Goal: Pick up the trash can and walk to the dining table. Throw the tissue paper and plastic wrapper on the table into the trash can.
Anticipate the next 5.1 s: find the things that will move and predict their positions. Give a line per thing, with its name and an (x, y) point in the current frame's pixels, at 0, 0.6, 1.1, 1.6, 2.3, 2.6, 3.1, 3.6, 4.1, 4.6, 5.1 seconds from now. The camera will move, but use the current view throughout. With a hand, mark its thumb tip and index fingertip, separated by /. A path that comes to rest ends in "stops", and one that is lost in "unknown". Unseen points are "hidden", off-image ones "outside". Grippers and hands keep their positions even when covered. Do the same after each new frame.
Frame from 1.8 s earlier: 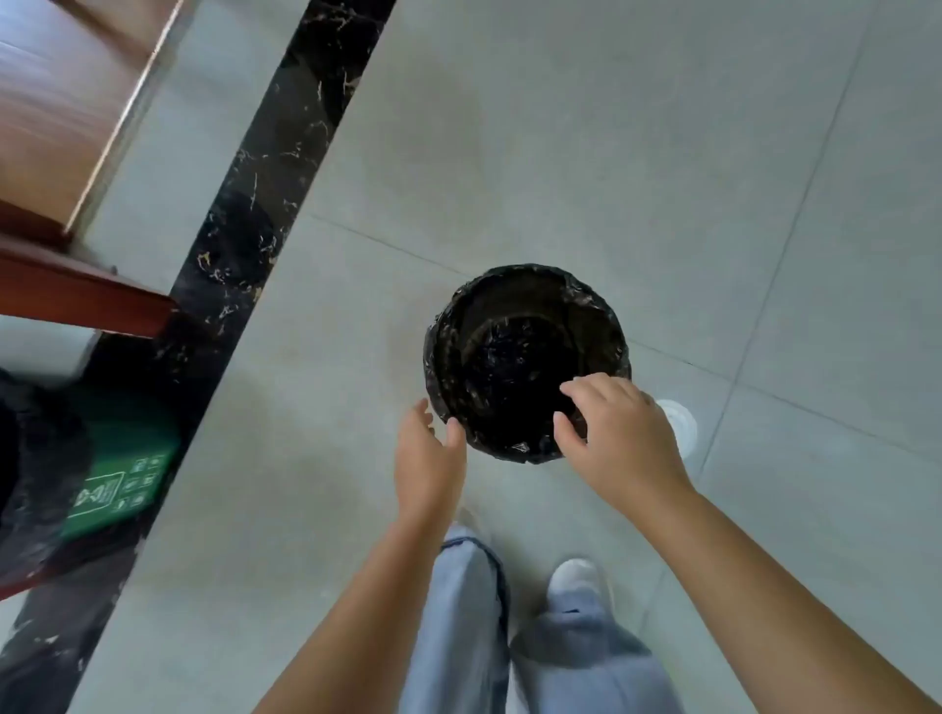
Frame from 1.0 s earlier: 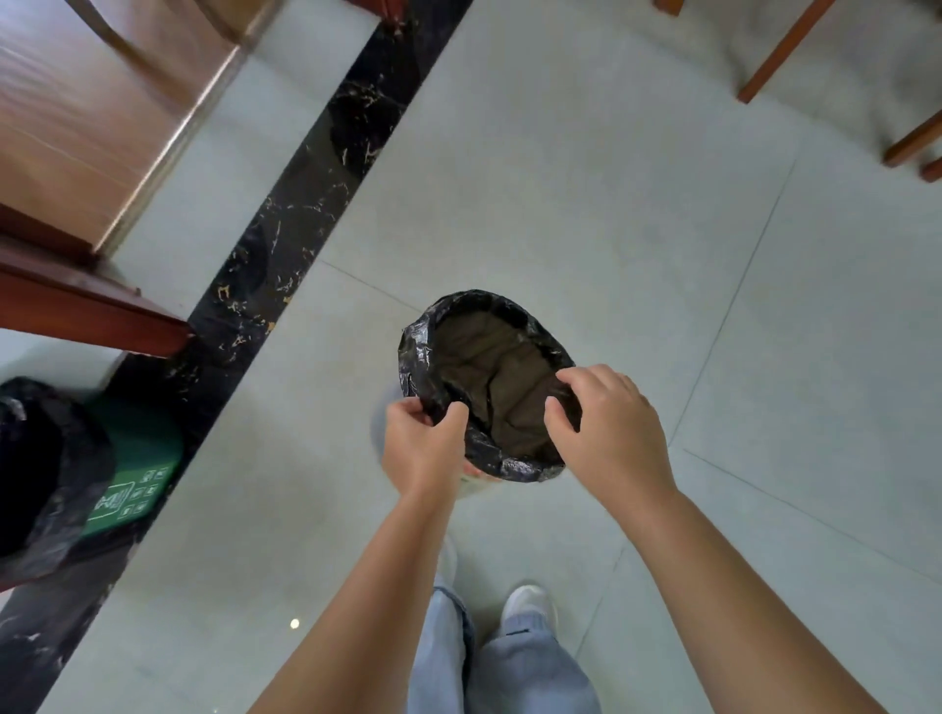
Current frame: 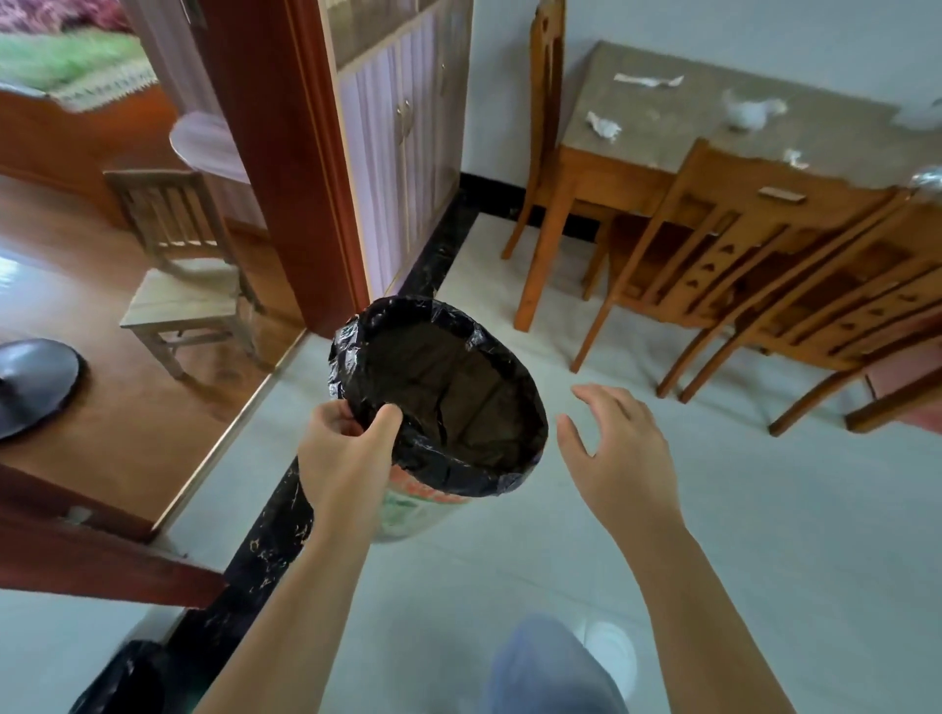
trash can with black liner: (437, 405) (551, 223) (560, 109) (521, 49) (536, 53) (543, 57) (544, 41) (558, 5) outside outside outside
long crumpled white tissue: (603, 127) (603, 127) (603, 127) (603, 127) (595, 121) (591, 127) (586, 59) hidden hidden hidden hidden
left hand: (391, 409)/(370, 416) (522, 193)/(501, 204) (539, 76)/(521, 95) (518, 34)/(505, 32) (531, 50)/(523, 42) (540, 41)/(524, 51) (541, 19)/(525, 32) outside outside outside outside
right hand: (565, 417)/(576, 387) (660, 221)/(669, 206) (638, 123)/(645, 113) (581, 72)/(585, 67) (591, 122)/(599, 120) (593, 130)/(592, 130) (587, 57)/(590, 57) (587, 14)/(586, 13) outside outside (637, 10)/(643, 10)

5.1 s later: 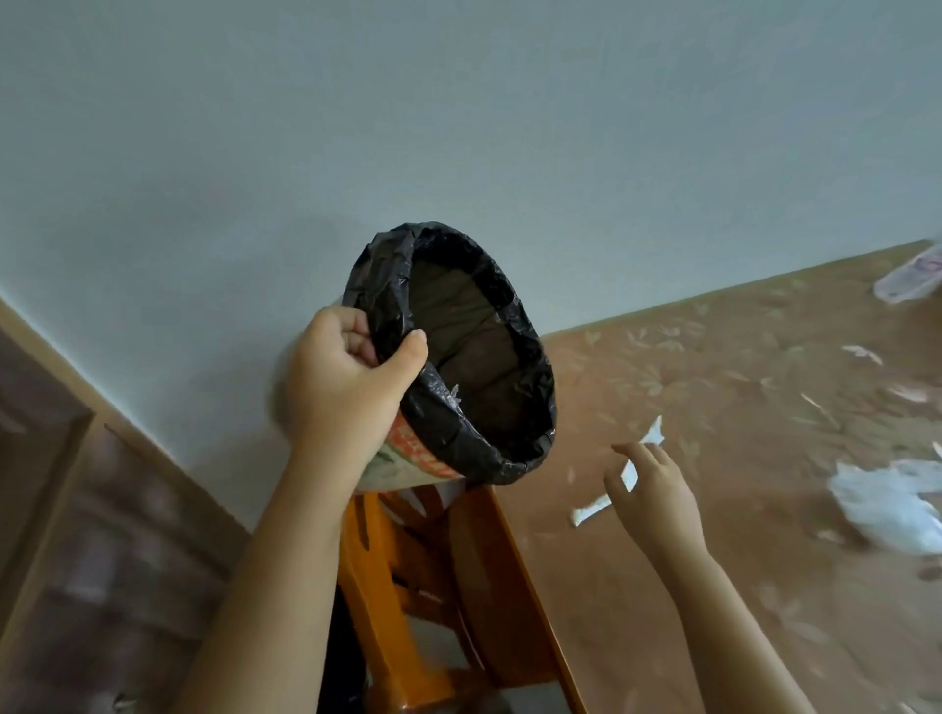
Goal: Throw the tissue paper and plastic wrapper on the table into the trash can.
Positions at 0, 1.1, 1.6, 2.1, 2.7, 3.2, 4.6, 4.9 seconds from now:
trash can with black liner: (446, 358) (509, 371) (510, 385) (515, 405) (539, 451) (736, 669) outside outside
long white wrapper strip with yellow label: (624, 476) (620, 474) (635, 451) (594, 401) (574, 452) (809, 687) outside outside
left hand: (419, 330)/(382, 334) (491, 355)/(471, 355) (493, 364)/(472, 365) (498, 379)/(480, 375) (540, 428)/(518, 416) (709, 616)/(668, 568) outside/(914, 618) outside
right hand: (612, 465)/(614, 444) (618, 494)/(624, 487) (639, 473)/(639, 467) (595, 416)/(596, 407) (582, 489)/(578, 472) outside outside outside

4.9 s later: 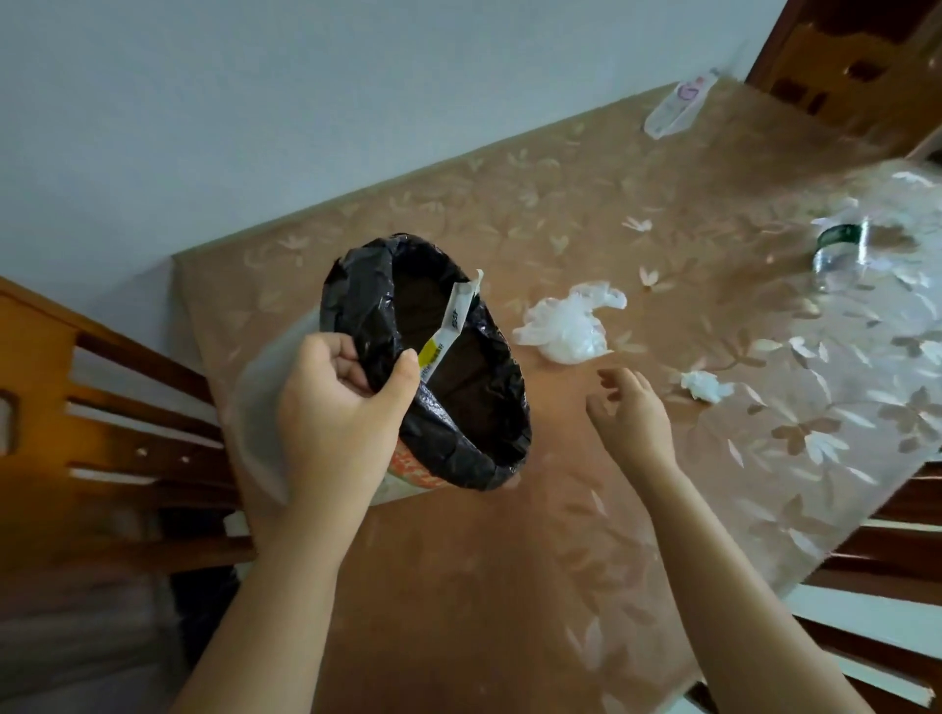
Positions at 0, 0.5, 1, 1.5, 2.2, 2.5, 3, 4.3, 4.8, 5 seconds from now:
trash can with black liner: (422, 368) (436, 341) (440, 347) (422, 408) (392, 456) (499, 418) (637, 321) (569, 408) (512, 676) outside
long white wrapper strip with yellow label: (447, 327) (455, 303) (460, 309) (445, 365) (404, 409) (514, 370) (659, 284) (587, 356) (555, 603) outside
crumpled translucent plastic bag: (567, 325) (567, 325) (576, 334) (555, 309) (420, 471) (517, 433) (639, 347) (572, 433) (531, 682) outside
small crumpled white tissue: (705, 387) (705, 387) (705, 387) (705, 387) (705, 387) (705, 387) (705, 387) (659, 391) hidden hidden
left hand: (407, 347)/(366, 351) (426, 327)/(394, 333) (420, 333)/(385, 335) (386, 383)/(353, 394) (349, 435)/(309, 441) (477, 385)/(436, 397) (625, 305)/(599, 304) (526, 394)/(491, 400) (422, 647)/(400, 638) outside
right hand: (591, 395)/(599, 372) (577, 353)/(591, 334) (594, 356)/(586, 358) (594, 338)/(592, 338) (527, 447)/(514, 430) (662, 455)/(657, 441) (726, 407)/(727, 395) (674, 412)/(669, 418) (666, 698)/(666, 640) outside

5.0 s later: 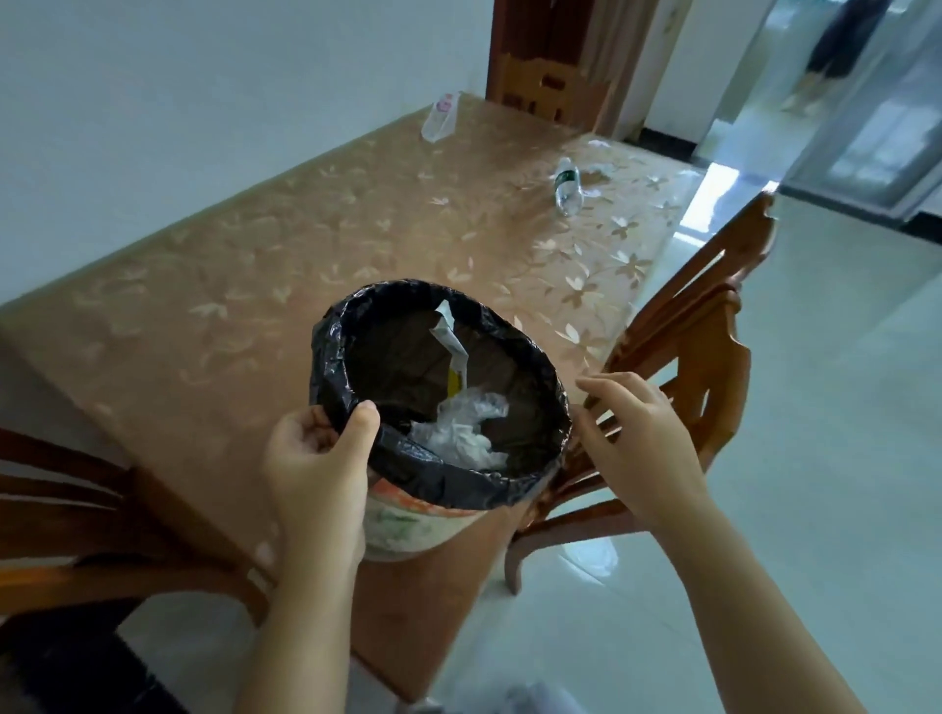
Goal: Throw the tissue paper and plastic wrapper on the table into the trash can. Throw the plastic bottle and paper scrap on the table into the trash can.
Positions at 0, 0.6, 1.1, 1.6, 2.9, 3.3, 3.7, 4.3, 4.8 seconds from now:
trash can with black liner: (439, 408) outside outside outside outside (867, 71) (784, 82) (710, 92) (680, 91)
long white wrapper strip with yellow label: (453, 350) (785, 626) outside outside outside (873, 45) (779, 62) (700, 74) (667, 76)
crumpled translucent plastic bag: (462, 427) outside outside outside outside (874, 85) (789, 92) (715, 99) (687, 96)
left hand: (366, 399)/(352, 410) outside outside outside outside (855, 61)/(854, 71) (785, 80)/(791, 89) (715, 88)/(715, 100) (682, 89)/(690, 96)
right hand: (571, 403)/(569, 378) (914, 707)/(913, 656) outside outside outside (868, 119)/(859, 111) (768, 111)/(754, 106) (670, 131)/(658, 129) (620, 146)/(610, 149)

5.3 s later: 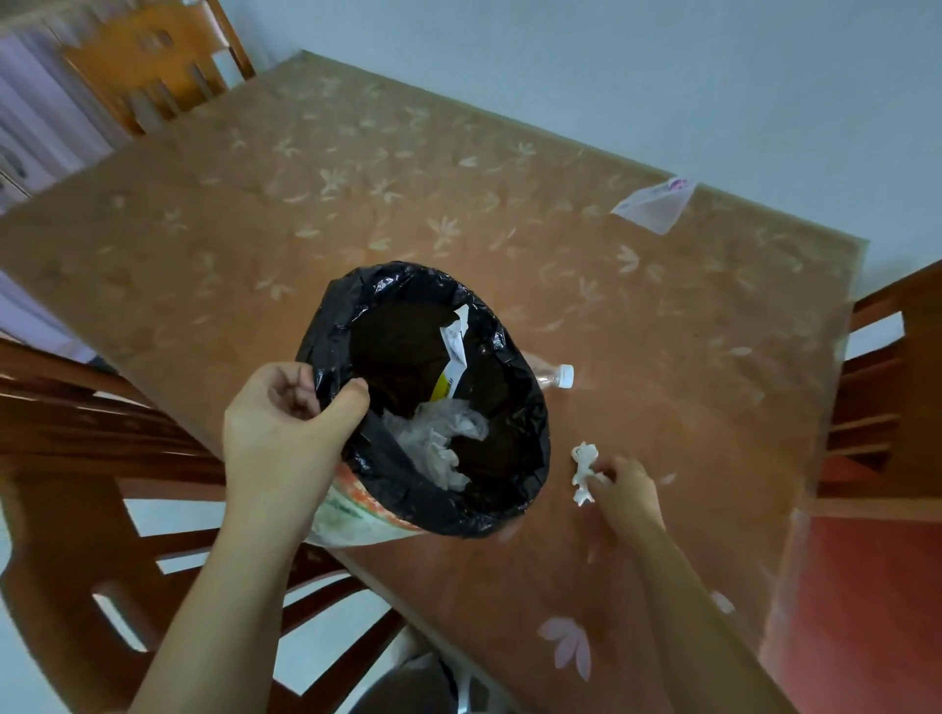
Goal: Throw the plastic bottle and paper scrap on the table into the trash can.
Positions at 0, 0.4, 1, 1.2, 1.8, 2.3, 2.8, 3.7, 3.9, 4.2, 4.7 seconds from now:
trash can with black liner: (421, 402) (406, 407) (340, 372) (341, 352) (361, 355) (340, 379) (342, 401) (441, 465) (553, 555) outside outside
long white wrapper strip with yellow label: (452, 353) (437, 355) (360, 321) (358, 301) (378, 308) (359, 325) (364, 340) (470, 401) (597, 494) (830, 700) outside
crumpled translucent plastic bag: (437, 439) (422, 444) (358, 412) (358, 388) (378, 392) (361, 410) hidden hidden hidden hidden hidden
crumpled white paper scrap: (584, 473) (561, 379) (369, 396) (372, 374) (392, 375) (372, 400) hidden hidden hidden hidden hidden
clear plastic bottle with green label: (546, 374) (546, 374) (546, 374) (546, 374) (509, 358) (513, 278) (435, 397) (483, 455) (573, 527) (751, 670) (934, 625)
left hand: (357, 377)/(324, 392) (334, 378)/(299, 396) (274, 346)/(245, 372) (277, 329)/(246, 357) (292, 335)/(265, 363) (278, 344)/(243, 370) (279, 364)/(239, 395) (383, 421)/(326, 459) (483, 488)/(429, 531) (678, 695)/outside outside
right hand: (597, 479)/(586, 476) (567, 384)/(573, 385) (550, 359)/(550, 343) (554, 375)/(560, 354) (557, 399)/(560, 391) (578, 346)/(592, 342) (508, 377)/(518, 360) (634, 566)/(658, 544) (738, 656)/(760, 626) outside outside

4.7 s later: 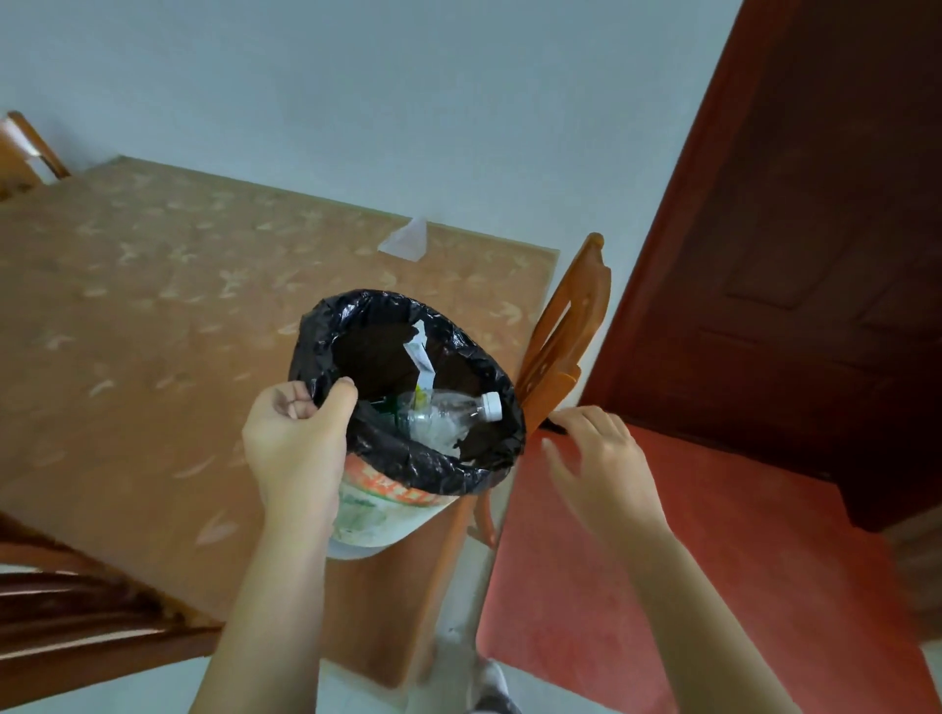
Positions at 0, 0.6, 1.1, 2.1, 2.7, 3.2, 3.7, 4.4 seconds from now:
trash can with black liner: (405, 408) (447, 296) (505, 254) (431, 199) (431, 203) (445, 200) (456, 193) (468, 201)
long white wrapper strip with yellow label: (421, 361) (446, 260) (494, 220) (416, 181) (413, 187) (429, 184) (447, 182) (445, 178)
clear plastic bottle with green label: (433, 415) (467, 299) (511, 258) (436, 210) (434, 213) (448, 209) (459, 202) (459, 209)
flat plastic wrapper with pink print: (406, 240) (406, 240) (406, 240) (406, 240) (411, 239) (419, 227) (407, 196) (463, 249)
left hand: (341, 379)/(301, 413) (403, 280)/(393, 302) (466, 250)/(476, 273) (414, 191)/(414, 212) (414, 200)/(420, 217) (427, 198)/(432, 215) (437, 192)/(443, 208) (453, 209)/(470, 216)
right hand: (548, 442)/(549, 420) (551, 310)/(545, 294) (568, 244)/(554, 235) (438, 211)/(428, 202) (427, 218)/(422, 219) (445, 188)/(440, 189) (447, 160)/(451, 150) (454, 195)/(440, 197)

